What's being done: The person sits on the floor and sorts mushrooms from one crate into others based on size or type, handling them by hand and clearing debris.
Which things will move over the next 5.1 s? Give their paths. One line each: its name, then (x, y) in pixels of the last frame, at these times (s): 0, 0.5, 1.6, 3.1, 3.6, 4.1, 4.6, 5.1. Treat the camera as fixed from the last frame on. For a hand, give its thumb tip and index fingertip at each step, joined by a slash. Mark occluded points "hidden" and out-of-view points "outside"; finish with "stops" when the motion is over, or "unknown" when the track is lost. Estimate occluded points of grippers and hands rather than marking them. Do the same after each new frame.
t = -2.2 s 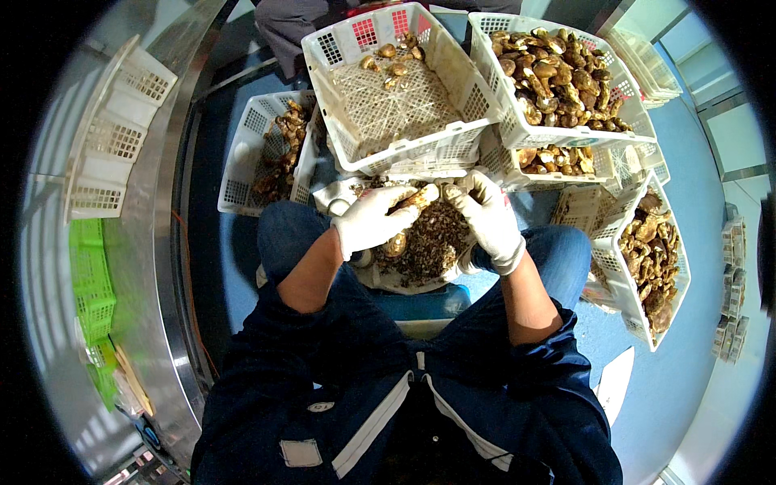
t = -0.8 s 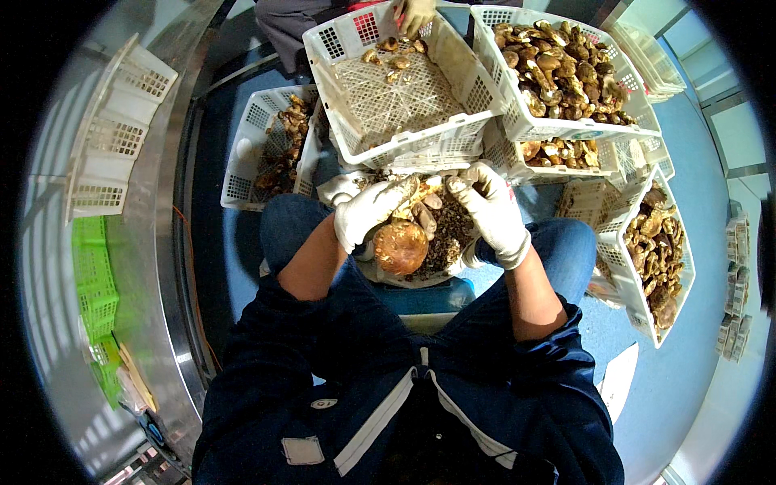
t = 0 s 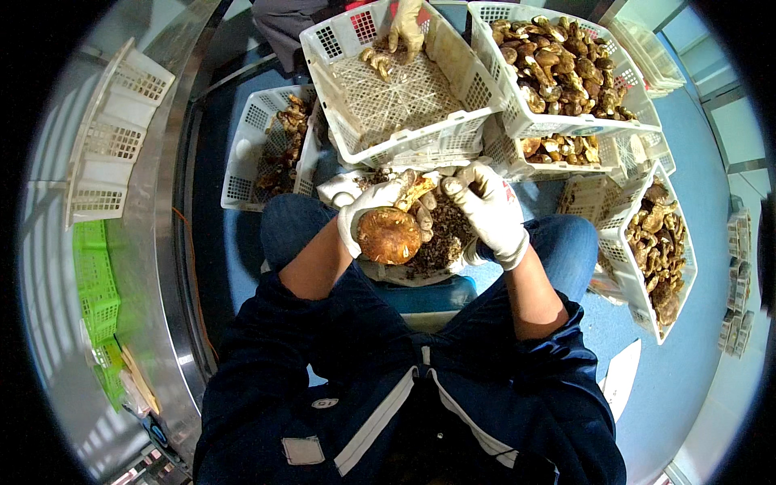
large brown-capped mushroom: (392, 230) (402, 231) (374, 174) (544, 102) stops
small brown mushroom: hidden hidden (375, 46) (372, 67) (384, 157) (391, 171) (395, 169) (403, 164)
small paring knife: (443, 176) hidden hidden hidden hidden hidden (417, 163) (424, 167)
left hand: (397, 178)/(431, 184) (409, 179)/(435, 180) (372, 129)/(398, 129) (373, 76)/(361, 58) (386, 168)/(383, 156) (398, 180)/(389, 164) (398, 179)/(393, 159) (397, 181)/(408, 162)
right hand: (447, 185)/(455, 189) (447, 189)/(456, 189) (461, 183)/(457, 170) (431, 205)/(429, 206) (431, 155)/(435, 152) (426, 177)/(436, 175) (419, 177)/(430, 174) (428, 178)/(438, 182)

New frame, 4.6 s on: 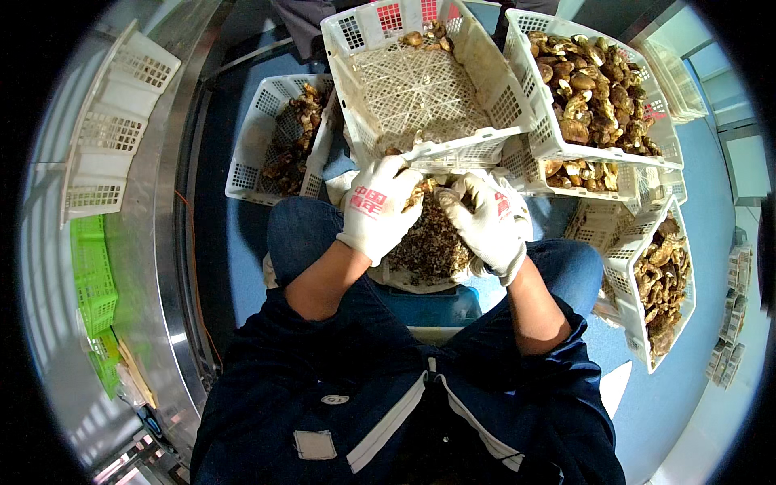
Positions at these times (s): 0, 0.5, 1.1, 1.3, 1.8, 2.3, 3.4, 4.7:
small brown mushroom: (418, 189) (428, 186) (434, 192) (433, 188) (427, 184) (423, 196) (423, 223) hidden
small paring knife: (443, 187) (448, 190) (452, 187) (450, 186) (459, 182) hidden hidden hidden
left hand: (419, 198)/(416, 176) (418, 201)/(431, 182) (419, 198)/(430, 184) (419, 197)/(429, 179) (429, 194)/(433, 175) (425, 201)/(430, 184) (419, 206)/(434, 207) (412, 143)/(424, 133)
right hand: (443, 202)/(454, 200) (451, 202)/(460, 206) (456, 201)/(464, 210) (455, 201)/(461, 209) (464, 192)/(470, 200) (457, 204)/(467, 205) (469, 213)/(467, 199) (432, 227)/(429, 212)

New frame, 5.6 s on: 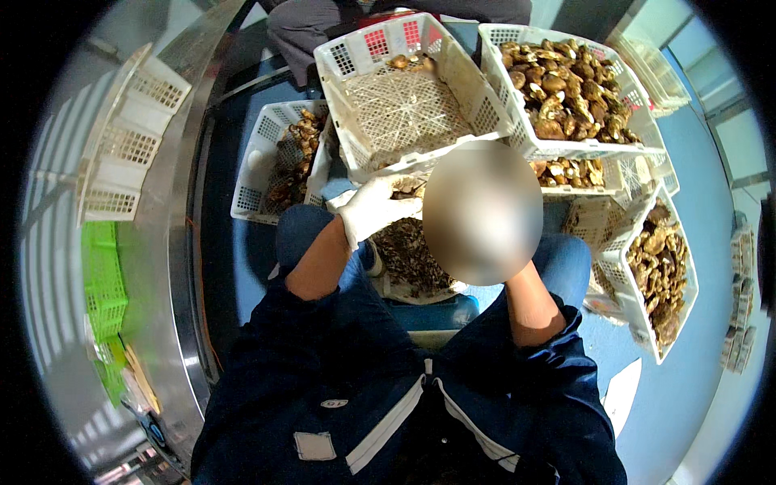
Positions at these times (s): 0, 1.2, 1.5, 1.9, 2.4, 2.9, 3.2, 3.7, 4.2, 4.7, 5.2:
small brown mushroom: (409, 192) (414, 197) (420, 189) (422, 186) (424, 183) (425, 194) (426, 199) (424, 200) (411, 207) (416, 149) hidden
left hand: (422, 206)/(429, 193) (421, 207)/(422, 183) (414, 197)/(427, 177) (413, 193)/(427, 176) (429, 197)/(434, 177) (431, 194)/(441, 183) (428, 200)/(437, 192) (429, 198)/(437, 188) (400, 188)/(418, 188) (405, 131)/(427, 136) (415, 125)/(411, 105)
right hand: (454, 200)/(463, 197) (453, 195)/(464, 195) (453, 198)/(466, 199) (453, 194)/(462, 194) (455, 183)/(456, 189) (455, 196)/(463, 194) (456, 192)/(460, 195) (458, 196)/(465, 198) (451, 199)/(459, 201) (445, 211)/(446, 200) (426, 229)/(424, 215)

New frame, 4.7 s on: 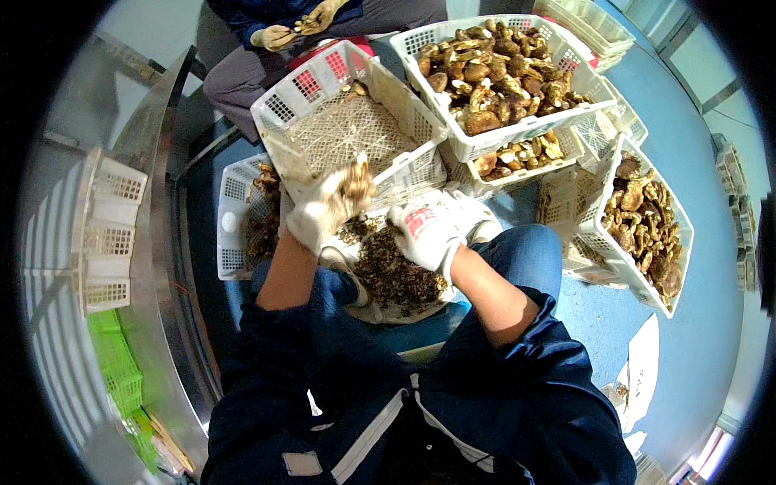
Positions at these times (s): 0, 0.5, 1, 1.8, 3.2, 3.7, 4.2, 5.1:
round-capped brown mushroom: hidden (342, 195) (348, 209) (344, 192) (359, 221) (360, 219) (362, 218) (355, 229)
left hand: (342, 169)/(366, 166) (360, 155)/(353, 136) (349, 202)/(351, 199) (344, 199)/(352, 180) (370, 237)/(370, 208) (370, 235)/(379, 219) (368, 231)/(368, 204) (354, 212)/(370, 205)
right hand: (399, 234)/(399, 222) (386, 255)/(382, 242) (387, 257)/(382, 247) (398, 209)/(407, 208) (403, 218)/(413, 216) (403, 216)/(413, 217) (411, 210)/(416, 214) (400, 216)/(408, 214)

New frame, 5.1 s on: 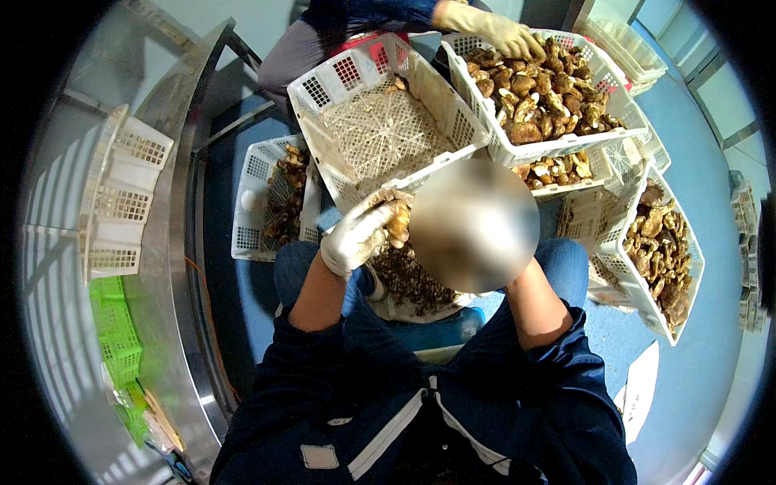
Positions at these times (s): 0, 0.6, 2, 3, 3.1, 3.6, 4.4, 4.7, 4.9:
round-capped brown mushroom: (398, 222) (397, 217) (508, 99) hidden hidden hidden hidden hidden hidden
slender brown mushroom: (399, 82) (399, 82) (399, 82) (390, 96) (390, 124) (411, 215) (405, 218) stops
left hand: (391, 204)/(407, 199) (389, 200)/(413, 198) (465, 86)/(477, 77) (385, 111)/(371, 95) (382, 136)/(373, 124) (391, 217)/(395, 206) (412, 225)/(417, 210) (423, 233)/(424, 212) (420, 235)/(418, 212)
right hand: (438, 214)/(445, 213) (435, 214)/(443, 212) (475, 220)/(455, 205) (451, 257)/(451, 244) (452, 234)/(458, 223) (426, 227)/(428, 230) (438, 225)/(446, 217) (447, 226)/(455, 221) (448, 226)/(455, 218)

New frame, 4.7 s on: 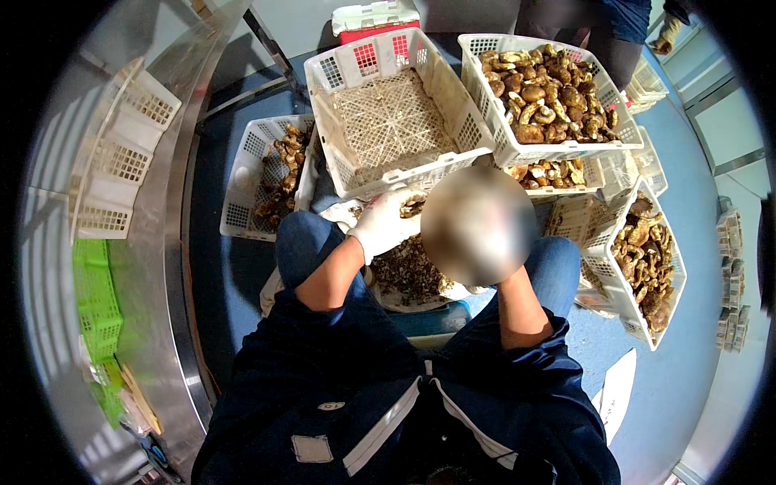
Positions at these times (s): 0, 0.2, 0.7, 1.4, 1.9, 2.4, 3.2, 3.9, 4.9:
left hand: (425, 218)/(428, 197) (422, 220)/(421, 197) (421, 218)/(424, 197) (418, 211)/(426, 199) (419, 211)/(421, 190) (419, 216)/(418, 200) (419, 208)/(421, 200) (417, 204)/(427, 202) (412, 199)/(427, 204)
right hand: (450, 211)/(459, 208) (452, 212)/(458, 206) (454, 209)/(459, 201) (455, 206)/(460, 194) (458, 206)/(461, 191) (455, 202)/(458, 185) (465, 207)/(466, 186) (451, 212)/(457, 210) (454, 227)/(448, 206)

